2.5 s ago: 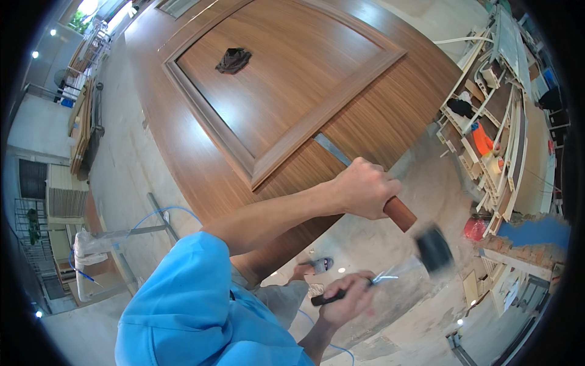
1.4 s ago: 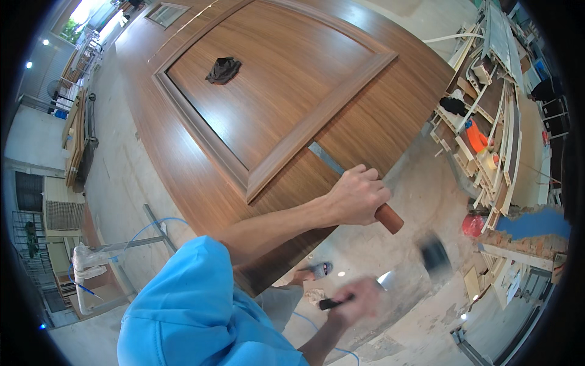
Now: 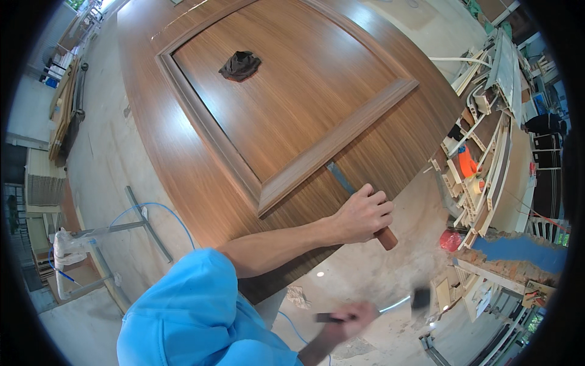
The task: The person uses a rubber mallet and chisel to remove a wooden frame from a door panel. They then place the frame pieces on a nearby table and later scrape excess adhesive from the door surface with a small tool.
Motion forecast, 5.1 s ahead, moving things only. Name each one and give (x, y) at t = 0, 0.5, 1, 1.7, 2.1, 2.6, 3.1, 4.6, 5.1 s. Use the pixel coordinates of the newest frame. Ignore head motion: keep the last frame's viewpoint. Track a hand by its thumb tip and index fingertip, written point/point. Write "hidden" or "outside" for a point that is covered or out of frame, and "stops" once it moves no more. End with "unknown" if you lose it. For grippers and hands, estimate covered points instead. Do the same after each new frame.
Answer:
chisel with wooden handle: (361, 205) (365, 205) (370, 205) (369, 204) (369, 204) (370, 205) (370, 202) (330, 252) (327, 246)
black rubber mallet: (384, 309) (415, 266) (421, 240) (425, 242) (424, 241) (427, 243) (428, 243) (396, 315) (365, 337)
left hand: (376, 229)/(378, 223) (377, 228)/(378, 222) (388, 229)/(384, 225) (389, 228)/(386, 224) (387, 227)/(386, 223) (388, 228)/(387, 222) (389, 229)/(390, 220) (352, 282)/(347, 278) (346, 272)/(341, 266)
right hand: (376, 300)/(360, 307) (413, 263)/(406, 257) (427, 243)/(414, 249) (434, 241)/(420, 249) (434, 242)/(421, 249) (436, 242)/(421, 249) (440, 239)/(424, 248) (398, 311)/(389, 313) (350, 333)/(346, 319)

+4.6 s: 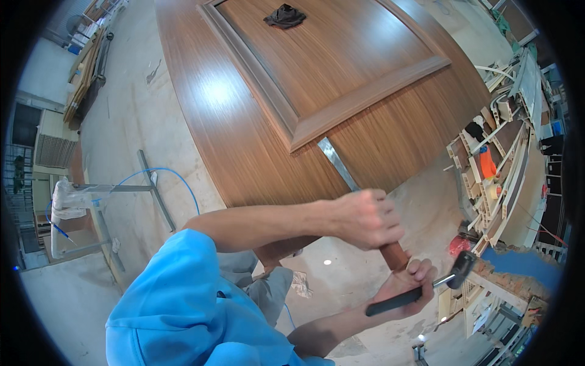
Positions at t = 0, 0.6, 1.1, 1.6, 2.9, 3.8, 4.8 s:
chisel with wooden handle: (363, 201) (363, 190) (364, 189) (364, 183) (379, 178) (448, 214) (453, 14)
black rubber mallet: (430, 286) (390, 315) (365, 283) (389, 320) (411, 268) (493, 233) (499, 72)
left hand: (385, 240)/(383, 232) (379, 226)/(378, 214) (379, 226)/(376, 213) (380, 224)/(380, 209) (398, 213)/(396, 192) (456, 260)/(472, 243) (476, 25)/(473, 20)
right hand: (432, 281)/(421, 284) (373, 307)/(369, 291) (360, 291)/(347, 279) (385, 312)/(373, 302) (399, 272)/(388, 276) (485, 237)/(485, 238) (499, 78)/(498, 80)

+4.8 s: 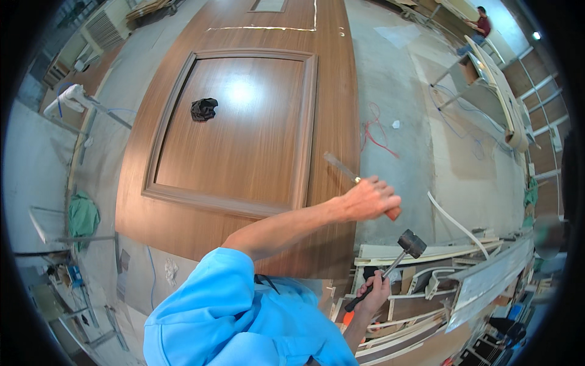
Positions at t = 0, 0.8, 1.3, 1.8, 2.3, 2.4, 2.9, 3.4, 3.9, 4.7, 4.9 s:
chisel with wooden handle: (362, 185) (354, 134) (353, 135) (350, 138) (349, 138) (349, 138) (346, 139) (346, 139) (346, 138) (349, 133) (350, 133)
black rubber mallet: (389, 269) (425, 170) (400, 167) (431, 174) (432, 180) (396, 174) (406, 176) (412, 170) (401, 133) (406, 126) (406, 125)
left hand: (391, 211)/(386, 205) (380, 138)/(378, 134) (377, 139)/(375, 133) (377, 143)/(372, 139) (377, 144)/(372, 140) (376, 144)/(370, 140) (376, 144)/(370, 142) (375, 145)/(370, 143) (372, 147)/(371, 143) (375, 142)/(374, 140) (376, 142)/(376, 141)
right hand: (380, 274)/(377, 274) (419, 182)/(416, 179) (400, 179)/(394, 175) (423, 180)/(419, 180) (417, 178)/(412, 180) (401, 183)/(397, 187) (404, 182)/(402, 187) (404, 179)/(403, 181) (400, 131)/(385, 125) (405, 123)/(395, 123) (406, 122)/(396, 123)

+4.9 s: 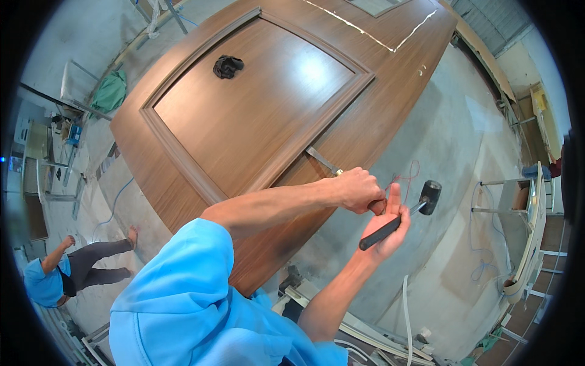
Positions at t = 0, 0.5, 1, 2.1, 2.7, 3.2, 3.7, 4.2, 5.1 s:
chisel with wooden handle: (345, 178) (344, 177) (322, 244) (298, 239) (300, 233) (299, 232) (296, 229) (296, 228) (395, 219)
black rubber mallet: (408, 214) (409, 226) (434, 297) (368, 341) (321, 303) (338, 313) (337, 314) (340, 323) (435, 243)
left hand: (367, 205)/(369, 204) (372, 205)/(368, 199) (360, 283)/(353, 277) (335, 268)/(322, 260) (335, 260)/(325, 254) (335, 260)/(324, 254) (328, 256)/(322, 251) (331, 252)/(329, 246) (389, 231)/(401, 229)
right hand: (410, 210)/(398, 204) (411, 223)/(400, 205) (433, 293)/(424, 284) (365, 342)/(354, 336) (318, 308)/(312, 312) (336, 315)/(326, 318) (334, 310)/(327, 316) (337, 319)/(331, 323) (423, 254)/(414, 259)

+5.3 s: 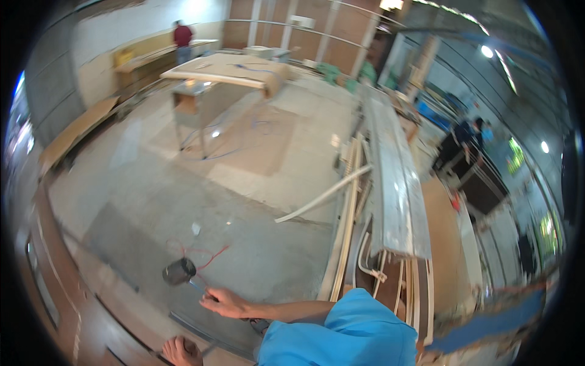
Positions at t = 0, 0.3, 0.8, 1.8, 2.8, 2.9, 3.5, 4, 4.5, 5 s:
chisel with wooden handle: (186, 348) (156, 321) (99, 307) (86, 314) (88, 323) (87, 326) stops
black rubber mallet: (196, 285) (215, 271) (141, 259) (115, 263) (66, 262) (63, 266) (61, 269) (51, 265) (46, 267) (53, 268)
left hand: (188, 341)/(184, 338) (156, 316)/(156, 316) (102, 301)/(99, 304) (80, 288)/(77, 291) (78, 302)/(76, 308) (76, 306)/(75, 313) (77, 312)/(75, 315) stops
right hand: (203, 299)/(213, 301) (214, 284)/(223, 289) (143, 269)/(154, 277) (113, 264)/(120, 268) (66, 263)/(69, 268) (64, 265)/(67, 270) (61, 268)/(63, 274) (49, 266)/(53, 273) (47, 270)/(49, 275) (54, 275)/(58, 280)

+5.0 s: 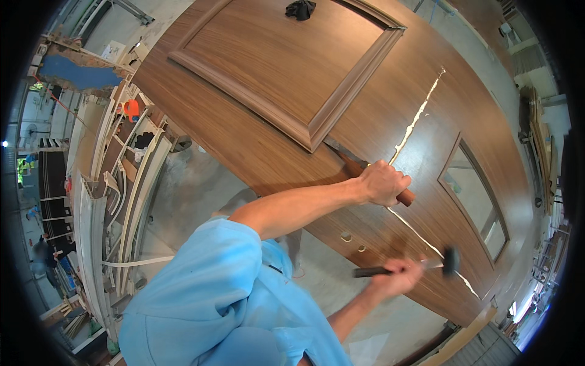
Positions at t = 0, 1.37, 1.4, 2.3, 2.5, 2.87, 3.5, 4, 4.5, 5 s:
chisel with wooden handle: (369, 168) (363, 170) (364, 170) (369, 167) (370, 167) (369, 166) (365, 171) (385, 203) (390, 139) (389, 140)
black rubber mallet: (416, 267) (404, 248) (407, 248) (413, 212) (414, 212) (416, 213) (409, 218) (424, 265) (424, 258) (417, 207)
left hand: (393, 193)/(392, 184) (385, 199)/(386, 188) (384, 199)/(385, 188) (389, 200)/(394, 194) (389, 199)/(392, 192) (389, 196)/(391, 190) (389, 200)/(396, 194) (405, 224)/(402, 220) (408, 158)/(406, 150) (406, 157)/(406, 151)
right hand: (415, 255)/(414, 245) (403, 241)/(395, 240) (409, 240)/(401, 241) (410, 201)/(407, 199) (414, 200)/(410, 200) (418, 198)/(414, 198) (402, 206)/(403, 212) (422, 249)/(421, 247) (424, 259)/(423, 250) (421, 216)/(426, 207)

